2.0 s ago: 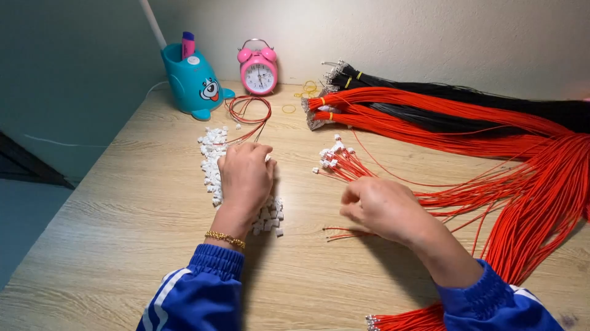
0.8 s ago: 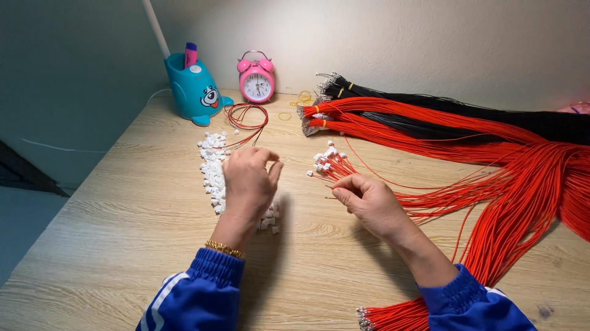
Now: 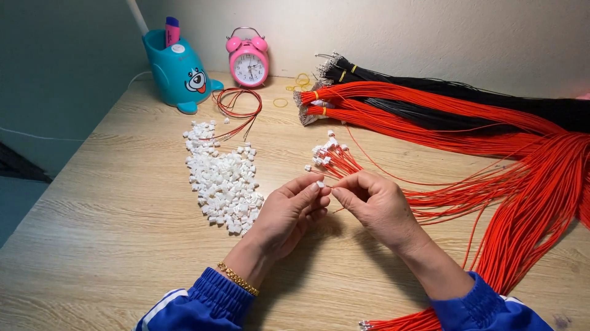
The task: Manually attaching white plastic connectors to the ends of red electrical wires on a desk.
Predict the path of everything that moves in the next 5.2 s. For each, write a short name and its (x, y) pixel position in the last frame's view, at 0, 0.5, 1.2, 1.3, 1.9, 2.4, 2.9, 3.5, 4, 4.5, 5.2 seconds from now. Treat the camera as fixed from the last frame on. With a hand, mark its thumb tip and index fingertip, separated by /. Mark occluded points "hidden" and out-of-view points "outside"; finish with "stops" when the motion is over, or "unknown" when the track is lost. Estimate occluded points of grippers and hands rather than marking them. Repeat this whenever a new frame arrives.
small white plastic connector: (320, 185) (321, 186) (325, 192) (325, 192) (326, 193) (326, 193) (328, 192) (333, 168) stops
a few thin red wires: (334, 191) (340, 191) (338, 197) (338, 197) (337, 196) (335, 197) (335, 197) (348, 176) (353, 174) (352, 175) (334, 188)
left hand: (318, 185)/(323, 178) (321, 189)/(320, 180) (324, 196)/(326, 185) (324, 196)/(326, 185) (323, 194)/(326, 184) (325, 193)/(326, 184) (326, 195)/(326, 187) (271, 202)/(271, 191) (268, 201)/(269, 196) (271, 187)/(267, 182) (337, 195)/(330, 179)
right hand: (333, 188)/(333, 183) (342, 182)/(339, 181) (336, 192)/(339, 191) (337, 192)/(339, 191) (338, 193)/(340, 194) (335, 193)/(337, 197) (333, 193)/(334, 195) (354, 175)/(353, 174) (360, 172)/(360, 173) (359, 170)/(357, 172) (336, 188)/(337, 186)

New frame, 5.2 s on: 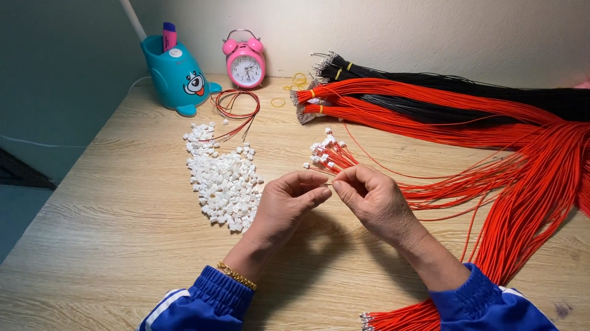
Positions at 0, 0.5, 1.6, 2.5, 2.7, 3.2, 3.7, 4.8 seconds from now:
small white plastic connector: hidden (323, 184) (326, 186) (310, 180) stops
small bunch of red wires: hidden hidden hidden (404, 324) (404, 324) (399, 330) (378, 230) (342, 196)
left hand: (334, 191)/(327, 176) (321, 184)/(323, 175) (324, 189)/(322, 180) (296, 174)/(292, 151) (294, 176)/(291, 155) (319, 194)/(324, 176) (331, 203)/(334, 186) (281, 223)/(275, 219)
right hand: (333, 184)/(334, 182) (337, 181)/(337, 178) (336, 185)/(339, 186) (355, 181)/(361, 150) (368, 243)/(369, 244) (397, 328)/(412, 319) (382, 239)/(385, 242) (334, 208)/(335, 212)

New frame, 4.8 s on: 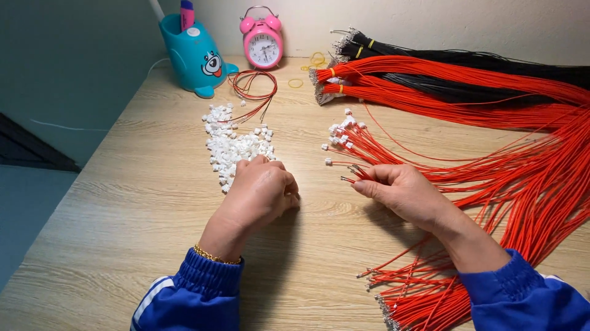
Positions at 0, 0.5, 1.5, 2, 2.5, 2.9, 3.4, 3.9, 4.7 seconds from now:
small white plastic connector: hidden hidden (342, 173) (344, 176) (344, 173) (345, 177) (346, 177) (349, 177) (334, 212)
small bunch of red wires: (363, 177) (368, 173) (372, 165) (372, 166) (373, 167) (374, 170) (376, 170) (373, 173) (378, 160)
left hand: (300, 203)/(293, 199) (346, 184)/(347, 176) (336, 171)/(343, 164) (344, 177)/(345, 167) (340, 170)/(347, 171) (340, 171)/(351, 177) (341, 171)/(348, 178) (343, 172)/(349, 178) (287, 159)/(285, 158)
right hand: (354, 189)/(355, 192) (356, 182)/(357, 183) (360, 173)/(359, 178) (362, 172)/(361, 183) (362, 175)/(364, 184) (359, 179)/(362, 186) (360, 182)/(362, 184) (359, 181)/(359, 183) (365, 164)/(365, 166)

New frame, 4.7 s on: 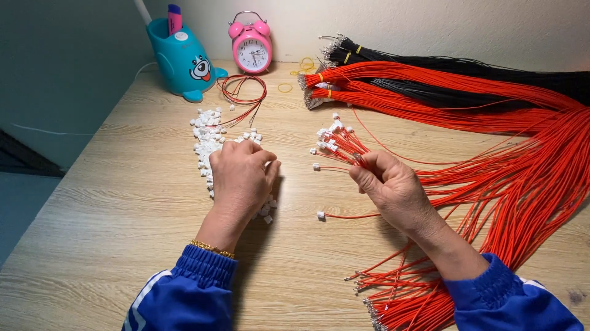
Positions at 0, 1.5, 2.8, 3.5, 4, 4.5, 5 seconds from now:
left hand: (275, 164)/(273, 162) (338, 178)/(340, 175) (331, 176)/(334, 168) (325, 174)/(330, 167) (327, 173)/(332, 172) (330, 176)/(333, 173) (330, 177)/(333, 175)
right hand: (351, 168)/(352, 170) (345, 180)/(346, 180) (351, 173)/(350, 177) (350, 180)/(348, 182) stops

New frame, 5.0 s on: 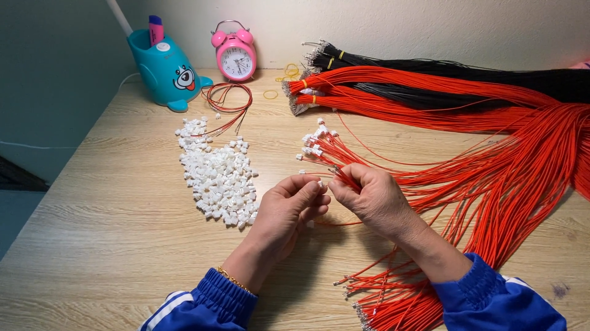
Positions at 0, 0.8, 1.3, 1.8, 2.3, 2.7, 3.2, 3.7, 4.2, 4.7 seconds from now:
small white plastic connector: (322, 184) (321, 181) (320, 180) (315, 187) (310, 195) (305, 201) (305, 201) hidden hidden hidden
small bunch of red wires: (346, 178) (341, 178) (339, 171) (335, 182) (330, 183) (341, 172) (341, 170) (348, 169) stops
left hand: (316, 183)/(319, 181) (315, 179)/(317, 178) (317, 178)/(317, 175) (321, 174)/(320, 168) (320, 178)/(321, 176) (301, 173)/(297, 168) (258, 170)/(256, 165) (315, 176)/(320, 173) (321, 184)/(326, 178) (317, 184)/(320, 178)
right hand: (333, 184)/(332, 186) (326, 181)/(326, 186) (328, 177)/(327, 183) (320, 187)/(318, 189) (323, 191)/(319, 194) (331, 179)/(330, 180) (334, 175)/(330, 178) (336, 177)/(334, 174) (334, 175)/(330, 179) (333, 179)/(331, 182)

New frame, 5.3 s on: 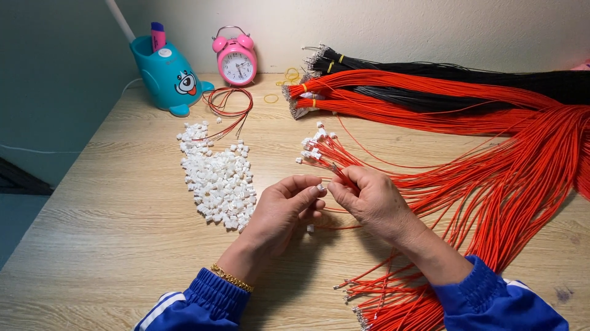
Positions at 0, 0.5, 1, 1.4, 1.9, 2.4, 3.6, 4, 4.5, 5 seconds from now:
small white plastic connector: (321, 188) (322, 187) hidden hidden hidden (310, 197) (310, 197) (310, 197) hidden hidden
small bunch of red wires: (345, 178) (341, 183) (345, 173) (335, 190) (334, 183) (343, 176) (343, 172) (343, 172) (346, 171) (341, 175)
left hand: (318, 188)/(321, 181) (321, 188)/(323, 184) (317, 189)/(318, 182) (323, 184)/(320, 174) (322, 184)/(323, 178) (312, 180)/(314, 172) (244, 181)/(244, 185) (237, 181)/(236, 183) (311, 174)/(318, 171) (311, 178)/(318, 176)
right hand: (331, 185)/(332, 188) (330, 186)/(332, 190) (338, 180)/(336, 184) (320, 197)/(319, 207) (325, 188)/(326, 194) (332, 184)/(331, 185) (335, 175)/(333, 179) (336, 176)/(333, 180) (335, 172)/(331, 181) (331, 179)/(332, 189)

